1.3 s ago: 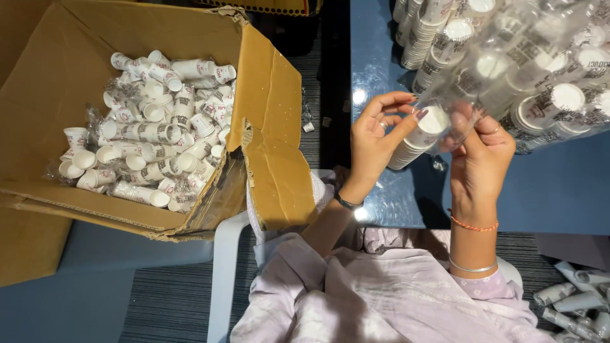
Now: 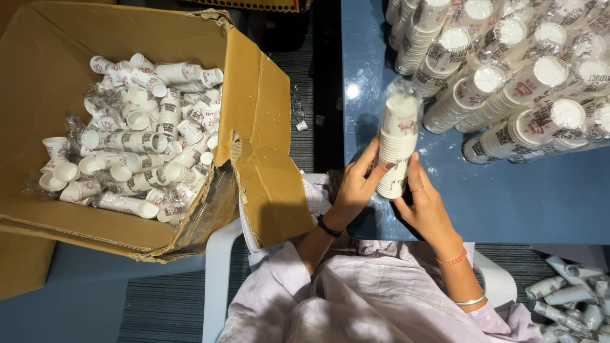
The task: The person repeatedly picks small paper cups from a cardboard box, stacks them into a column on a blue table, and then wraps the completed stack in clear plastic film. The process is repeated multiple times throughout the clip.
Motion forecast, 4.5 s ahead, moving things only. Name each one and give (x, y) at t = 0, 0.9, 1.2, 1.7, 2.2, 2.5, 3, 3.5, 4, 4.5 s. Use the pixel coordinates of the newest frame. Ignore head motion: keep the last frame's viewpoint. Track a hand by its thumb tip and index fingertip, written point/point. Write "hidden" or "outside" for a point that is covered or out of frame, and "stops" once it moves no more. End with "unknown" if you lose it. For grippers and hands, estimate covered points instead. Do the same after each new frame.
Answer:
tall stack of paper cups in clear plastic sleeve: (397, 143) (399, 145) (409, 148) (404, 144) (400, 147) (392, 147) (423, 146) (595, 181) outside (517, 191)
left hand: (392, 168)/(384, 135) (396, 191)/(388, 168) (410, 205)/(405, 199) (403, 195)/(404, 190) (386, 196)/(388, 196) (400, 200)/(408, 186) (393, 202)/(395, 204) (423, 211)/(422, 208) (415, 212)/(421, 208) (400, 232)/(402, 229)
right hand: (391, 194)/(420, 153) (414, 175)/(428, 168) (424, 179)/(442, 177) (422, 196)/(419, 183) (411, 195)/(419, 181) (414, 187)/(422, 183) (413, 206)/(422, 192) (503, 194)/(548, 184) (545, 167)/(600, 169) (477, 194)/(510, 189)

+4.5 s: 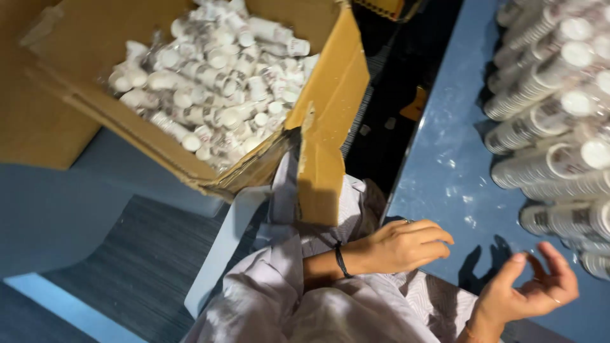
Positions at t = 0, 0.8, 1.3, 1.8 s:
short stack of white paper cups: hidden hidden (261, 38) (387, 186)
left hand: (435, 253)/(440, 251) (249, 112)/(251, 94) (266, 62)/(252, 33) (383, 202)/(362, 169)
right hand: (521, 257)/(561, 266) (428, 217)/(452, 202) (422, 216)/(431, 204) (423, 227)/(439, 207)

